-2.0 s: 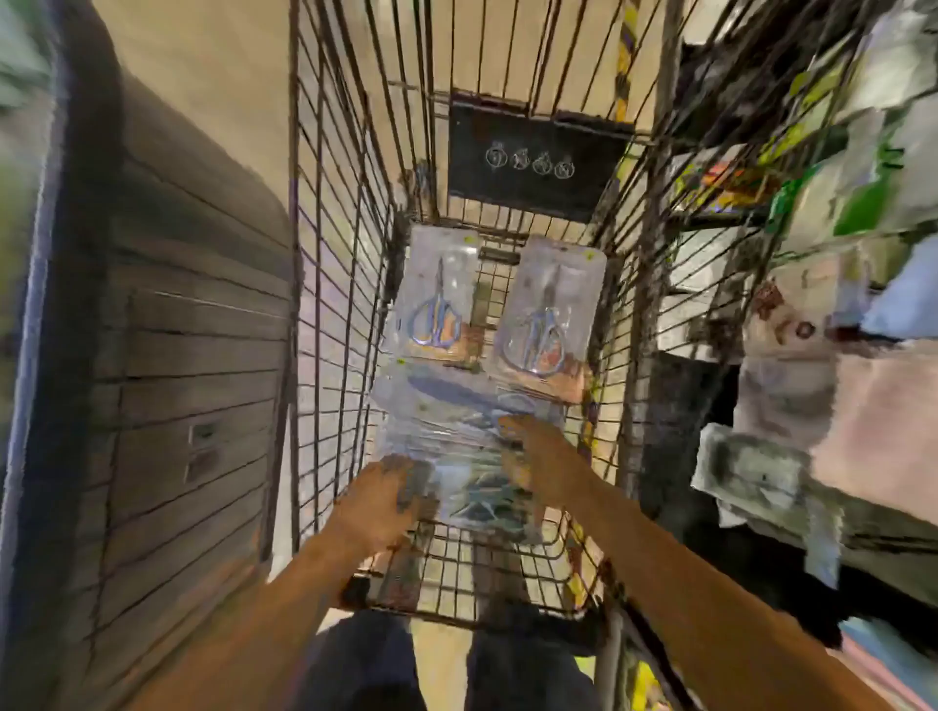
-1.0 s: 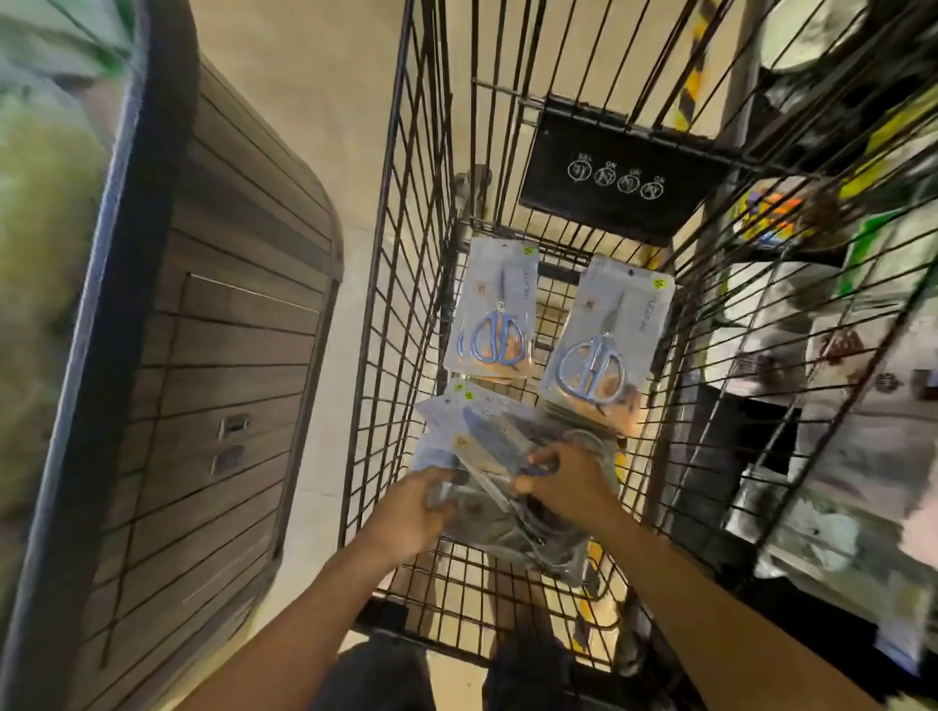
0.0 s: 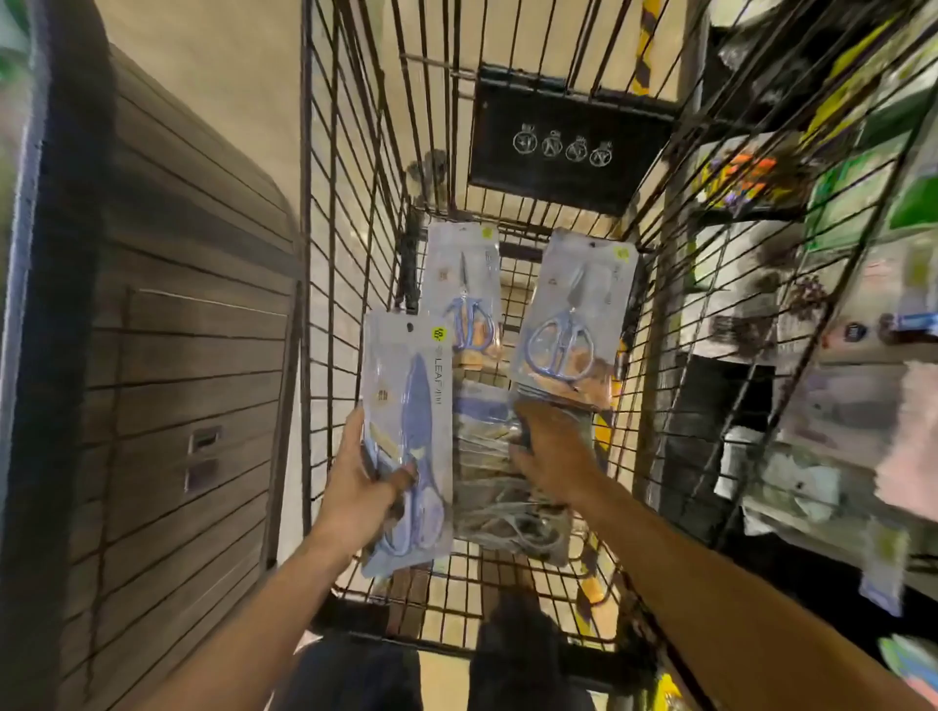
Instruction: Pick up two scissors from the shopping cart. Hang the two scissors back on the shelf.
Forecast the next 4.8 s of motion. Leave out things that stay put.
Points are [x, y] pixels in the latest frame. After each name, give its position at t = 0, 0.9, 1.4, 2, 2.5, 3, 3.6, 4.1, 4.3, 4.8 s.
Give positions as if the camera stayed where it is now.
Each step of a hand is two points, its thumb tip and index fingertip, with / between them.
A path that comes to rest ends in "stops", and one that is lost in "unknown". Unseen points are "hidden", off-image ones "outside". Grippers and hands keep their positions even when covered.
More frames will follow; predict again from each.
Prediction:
packaged blue scissors: [409, 443] [411, 454] [407, 463] [365, 500] outside hidden hidden hidden hidden hidden
packaged blue scissors: [510, 413] [500, 457] [500, 492] outside hidden hidden hidden hidden hidden hidden
left hand: [417, 468]/[397, 411] [419, 475]/[397, 417] [415, 486]/[389, 426] [387, 521]/[318, 416] outside unknown
right hand: [511, 451]/[509, 414] [498, 474]/[519, 424] [475, 504]/[510, 440] [528, 542]/[586, 423] outside/[863, 662] unknown

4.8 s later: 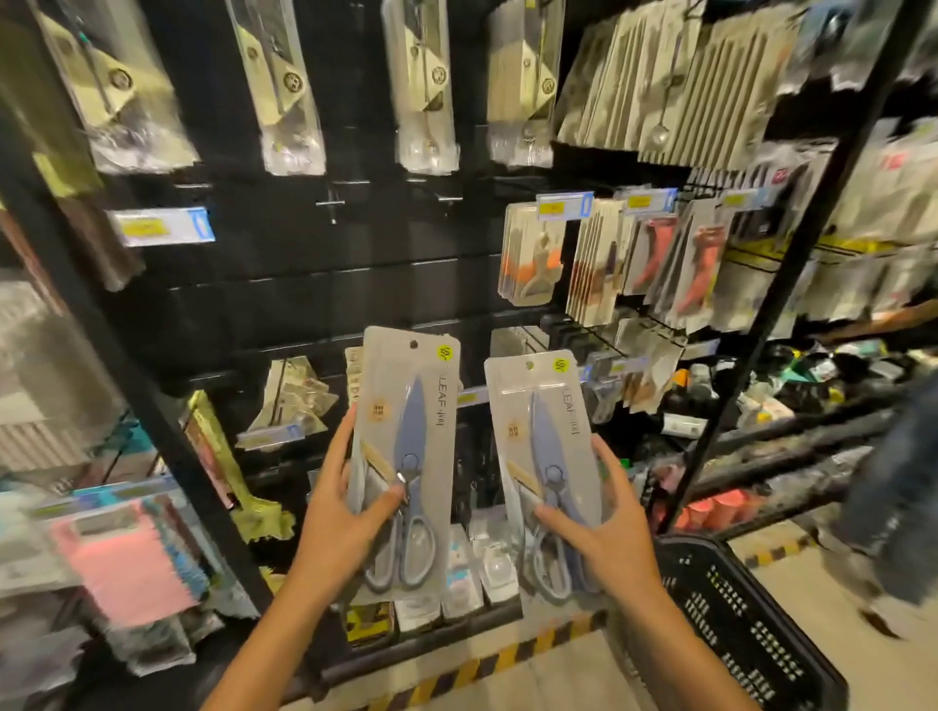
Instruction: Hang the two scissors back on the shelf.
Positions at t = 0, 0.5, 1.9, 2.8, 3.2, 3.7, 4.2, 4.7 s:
packaged blue scissors: [403, 465] [377, 324] [389, 274] [386, 238] [385, 240] [400, 260] [443, 276] [457, 281]
packaged blue scissors: [548, 476] [492, 345] [463, 283] [438, 262] [426, 202] stops
left hand: [408, 486]/[357, 405] [386, 360]/[336, 300] [385, 314]/[335, 257] [379, 283]/[328, 222] [380, 283]/[328, 223] [398, 305]/[346, 247] [440, 330]/[394, 267] [455, 327]/[411, 269]
right hand: [540, 508]/[590, 433] [496, 385]/[535, 323] [460, 315]/[491, 265] [428, 291]/[467, 249] [434, 304]/[452, 272] [429, 304]/[430, 256] [470, 317]/[472, 270] [482, 320]/[486, 276]

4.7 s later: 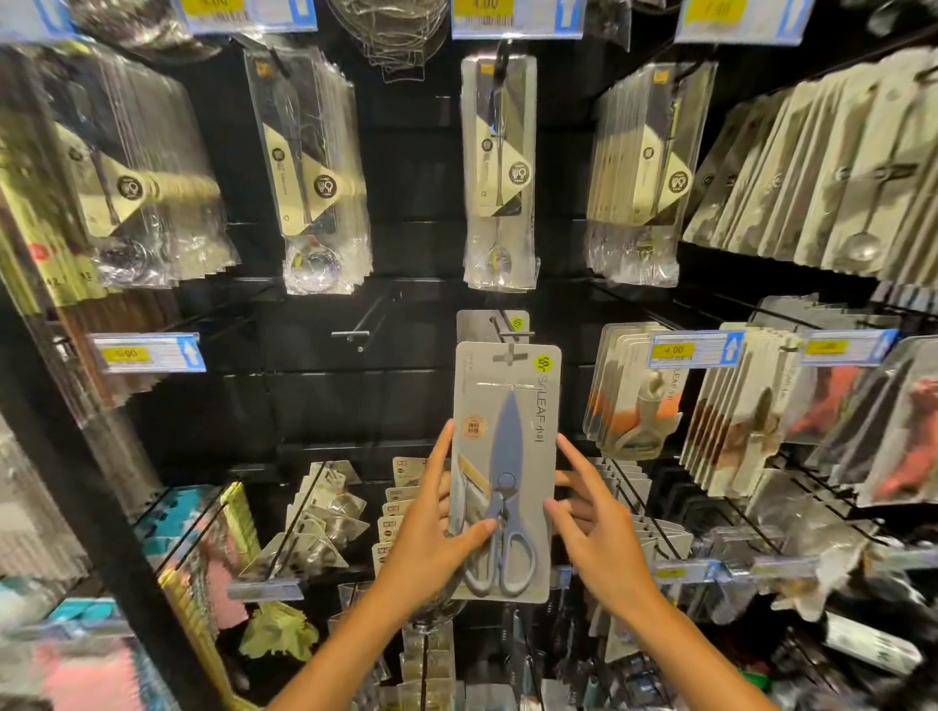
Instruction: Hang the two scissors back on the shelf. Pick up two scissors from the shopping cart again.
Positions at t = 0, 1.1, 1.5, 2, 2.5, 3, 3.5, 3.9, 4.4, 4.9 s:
packaged blue scissors: [506, 471] [514, 395] [508, 378] [504, 382] hidden hidden hidden hidden hidden hidden
left hand: [504, 520]/[451, 423] [499, 444]/[468, 377] [483, 444]/[457, 390] [336, 577]/[334, 504] outside unknown
right hand: [549, 504]/[561, 438] [517, 439]/[540, 368] [509, 435]/[524, 385] [424, 534]/[405, 498] outside outside outside outside outside outside

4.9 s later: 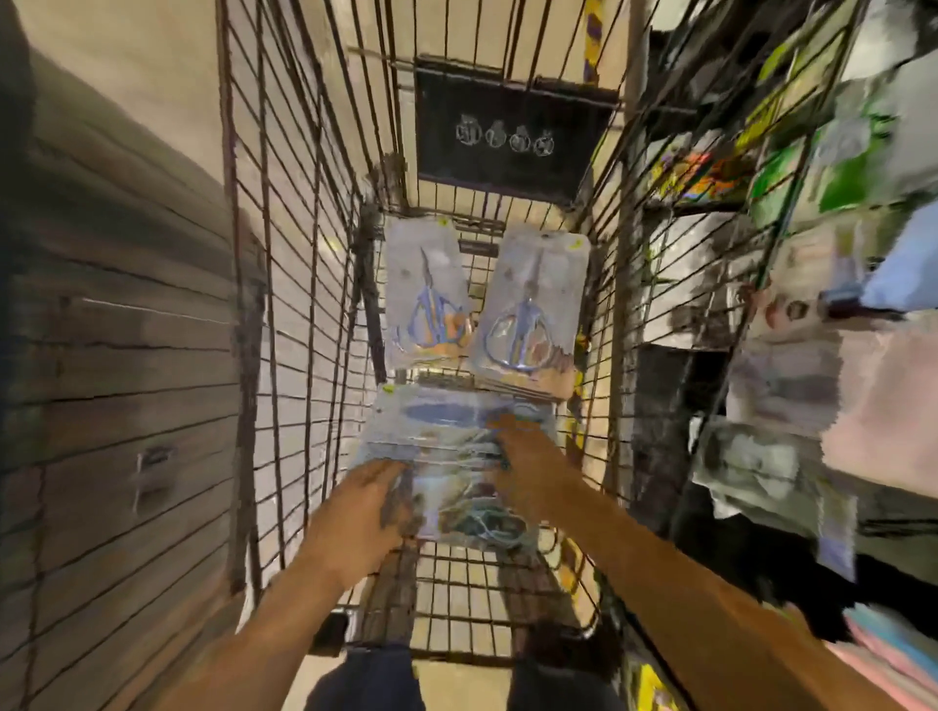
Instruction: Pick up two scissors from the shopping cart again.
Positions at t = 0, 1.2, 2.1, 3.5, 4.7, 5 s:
packaged blue scissors: [469, 416] [468, 477] [390, 442] [347, 461] outside hidden
left hand: [403, 514]/[407, 470] [430, 480]/[405, 425] [392, 451]/[351, 380] [342, 516]/[236, 410] unknown
right hand: [497, 471]/[498, 436] [449, 505]/[484, 427] [461, 444]/[468, 415] [481, 545]/[528, 424] unknown

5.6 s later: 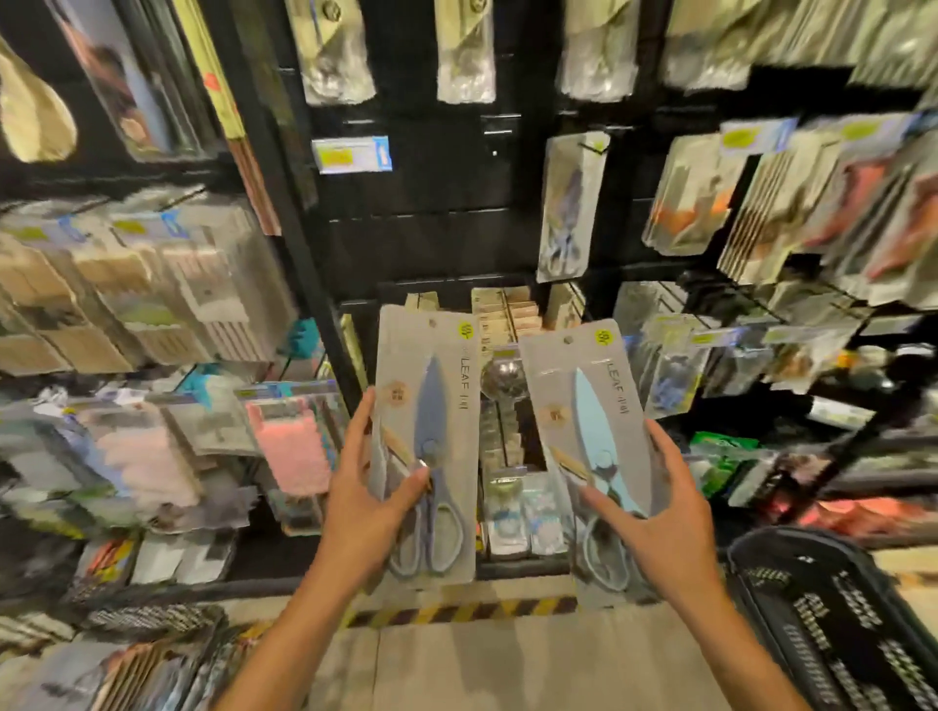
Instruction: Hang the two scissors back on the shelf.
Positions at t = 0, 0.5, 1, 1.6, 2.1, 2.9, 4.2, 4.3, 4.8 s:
packaged blue scissors: [427, 447] [470, 350] [493, 279] [533, 237] [544, 229] [541, 197] [582, 244] [590, 242] [592, 240]
packaged light turquoise scissors: [596, 459] [619, 360] [608, 295] [623, 232] [620, 231] [590, 208] [598, 130] stops
left hand: [427, 468]/[375, 391] [472, 364]/[431, 293] [496, 288]/[461, 226] [542, 249]/[500, 190] [552, 244]/[513, 185] [546, 215]/[513, 150] [584, 263]/[551, 200] [594, 258]/[563, 196] [596, 254]/[562, 196]
right hand: [586, 493]/[644, 420] [608, 391]/[671, 331] [601, 321]/[654, 267] [617, 252]/[656, 202] [609, 261]/[646, 208] [577, 231]/[627, 183] [617, 250]/[623, 206] [627, 247]/[634, 203] [624, 244]/[631, 203]

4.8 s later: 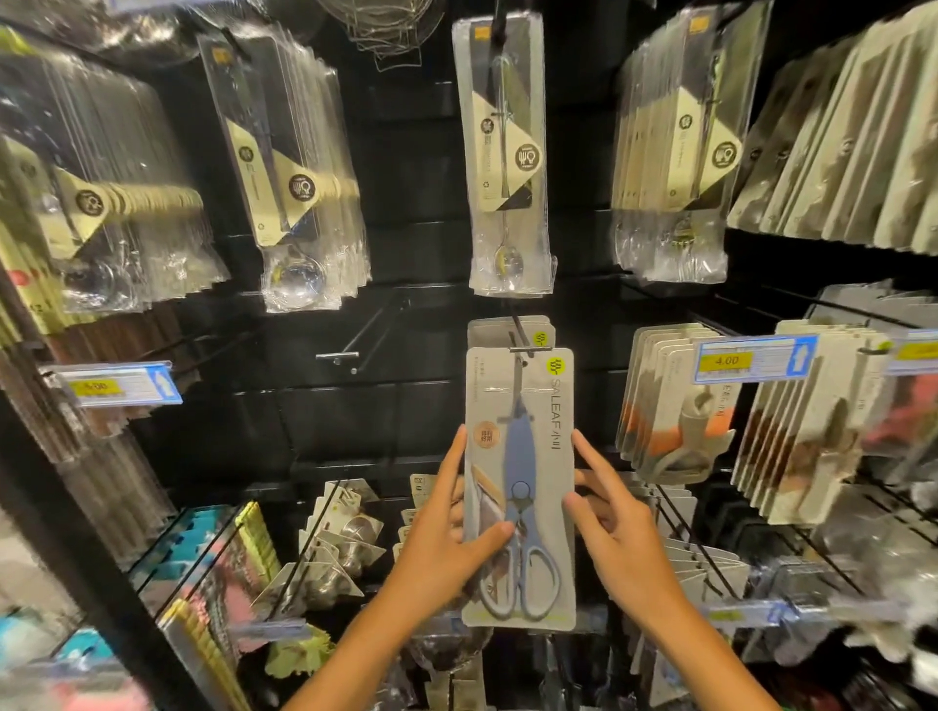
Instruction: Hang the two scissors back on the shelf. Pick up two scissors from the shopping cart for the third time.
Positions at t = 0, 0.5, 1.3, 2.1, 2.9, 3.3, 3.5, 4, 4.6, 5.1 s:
packaged blue scissors: [519, 488] [514, 424] [516, 409] hidden hidden hidden hidden hidden hidden hidden
left hand: [518, 525]/[466, 426] [504, 469]/[471, 390] [373, 619]/[374, 555] outside unknown
right hand: [569, 499]/[575, 435] [519, 459]/[563, 389] [459, 593]/[448, 552] outside outside outside outside outside outside outside

